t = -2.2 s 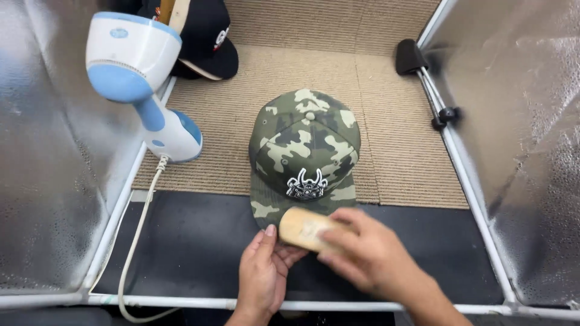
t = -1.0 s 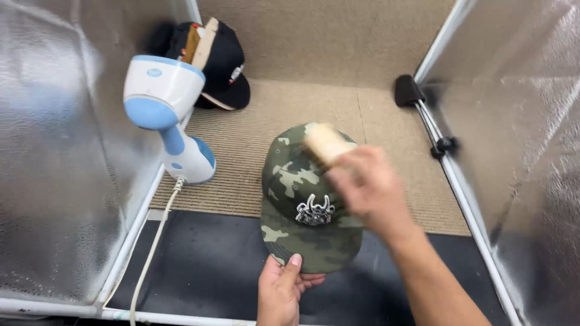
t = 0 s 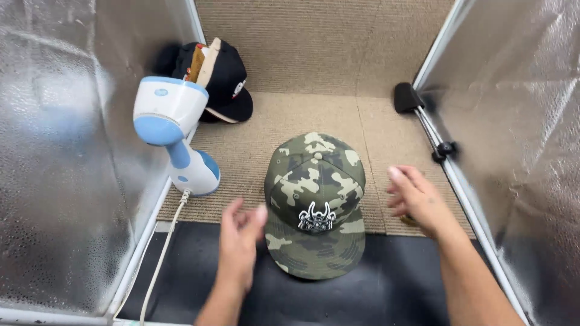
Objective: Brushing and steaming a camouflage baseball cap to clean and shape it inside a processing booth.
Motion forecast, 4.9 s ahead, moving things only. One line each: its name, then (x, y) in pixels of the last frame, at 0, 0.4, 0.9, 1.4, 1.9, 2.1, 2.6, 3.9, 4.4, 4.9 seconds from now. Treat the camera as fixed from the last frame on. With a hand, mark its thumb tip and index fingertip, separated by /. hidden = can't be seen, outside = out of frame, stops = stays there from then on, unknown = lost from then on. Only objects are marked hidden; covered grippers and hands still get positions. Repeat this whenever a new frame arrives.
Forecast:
camouflage baseball cap with white emblem: (315, 204) (319, 198) (318, 204) (317, 200) (316, 200) (316, 199) (316, 190) (323, 167) (325, 167) (321, 178)
left hand: (261, 212)/(243, 200) (279, 161)/(263, 172) (279, 154)/(268, 165) (298, 149)/(285, 136) (299, 151)/(288, 125) (297, 147)/(282, 122) (287, 162)/(259, 156) (277, 132)/(263, 136) (278, 130)/(260, 134) (272, 132)/(266, 143)
right hand: (393, 171)/(387, 173) (353, 160)/(352, 170) (355, 151)/(354, 167) (340, 150)/(337, 144) (339, 155)/(328, 127) (337, 153)/(330, 125) (344, 167)/(352, 152) (362, 125)/(360, 132) (364, 126)/(365, 129) (360, 131)/(365, 144)

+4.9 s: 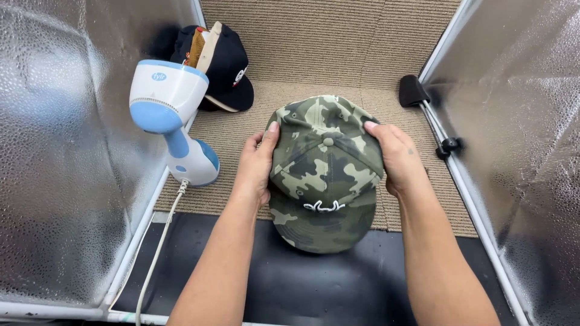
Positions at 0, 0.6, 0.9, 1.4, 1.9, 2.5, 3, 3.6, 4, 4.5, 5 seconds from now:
camouflage baseball cap with white emblem: (324, 172) (330, 218) (323, 263) (329, 299) (330, 269) (312, 301) (343, 277) outside outside outside outside
left hand: (275, 122)/(268, 134) (290, 210)/(275, 175) (323, 257)/(323, 229) (328, 247)/(334, 235) (280, 214)/(275, 189) (260, 246)/(265, 231) (254, 304)/(282, 283) outside outside outside outside
right hand: (366, 124)/(370, 137) (385, 174)/(384, 167) (369, 201)/(360, 213) (375, 270)/(350, 263) (372, 260)/(355, 248) (395, 259)/(366, 237) (402, 276)/(377, 252) (288, 268)/(281, 256) (263, 268)/(256, 252) (249, 286)/(237, 275) (388, 215)/(381, 212)

